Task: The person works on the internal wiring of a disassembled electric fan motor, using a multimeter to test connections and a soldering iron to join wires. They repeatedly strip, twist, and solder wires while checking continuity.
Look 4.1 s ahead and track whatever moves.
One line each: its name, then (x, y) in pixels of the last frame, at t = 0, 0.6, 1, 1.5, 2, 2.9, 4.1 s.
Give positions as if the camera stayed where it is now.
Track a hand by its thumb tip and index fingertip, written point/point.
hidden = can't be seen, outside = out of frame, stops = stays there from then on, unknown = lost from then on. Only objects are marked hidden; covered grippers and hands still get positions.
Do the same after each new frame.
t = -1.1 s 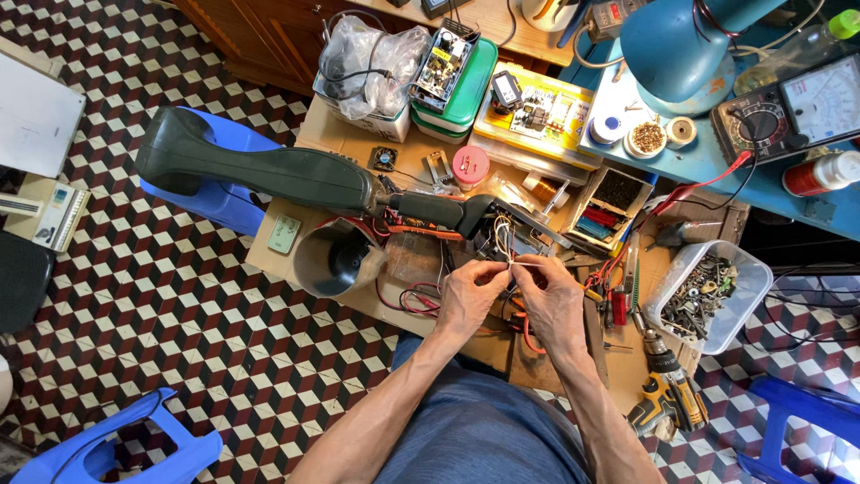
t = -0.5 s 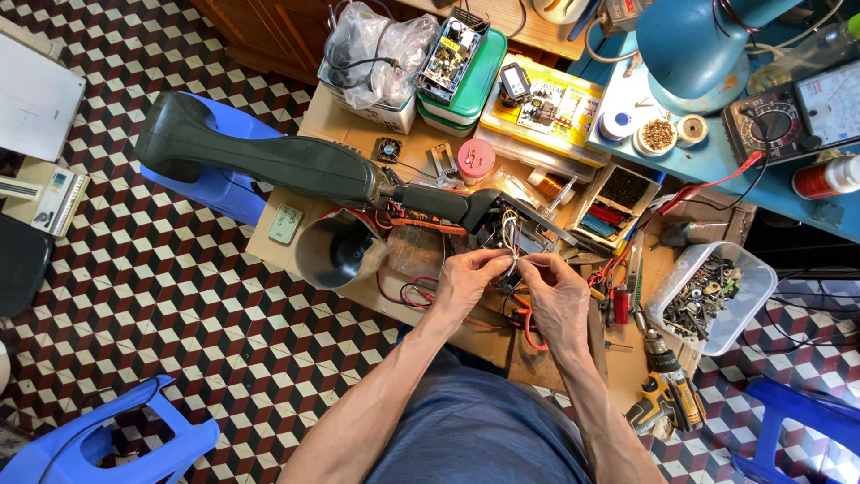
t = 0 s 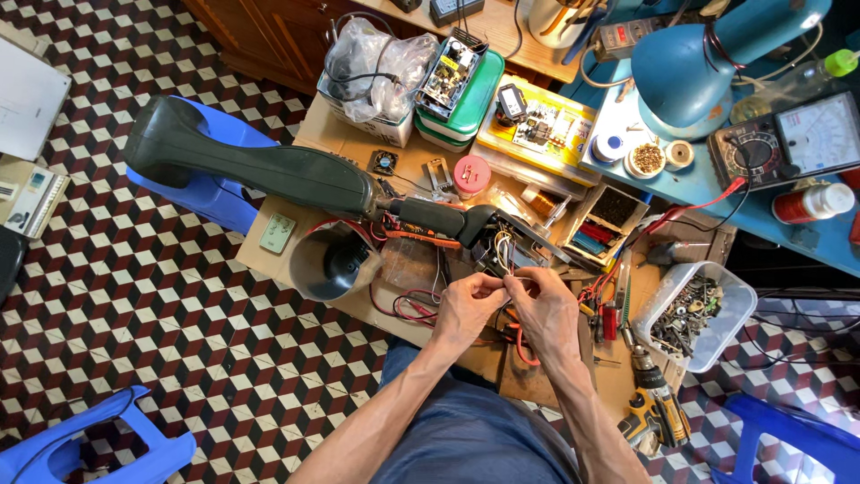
thin white cable tie: (516, 278) (518, 272) (519, 267) (510, 270) (511, 268) (530, 255) (523, 257)
left hand: (506, 289)/(503, 286) (511, 299)/(506, 298) (497, 268)/(497, 257) (496, 249)/(494, 245) (496, 258)/(499, 253) (509, 262)/(511, 265) (499, 241)/(499, 250)
right hand: (509, 280)/(518, 273) (506, 257)/(515, 258) (509, 275)/(517, 261) (508, 280)/(517, 274) (513, 276)/(515, 268) (517, 285)/(519, 281) (505, 270)/(519, 266)

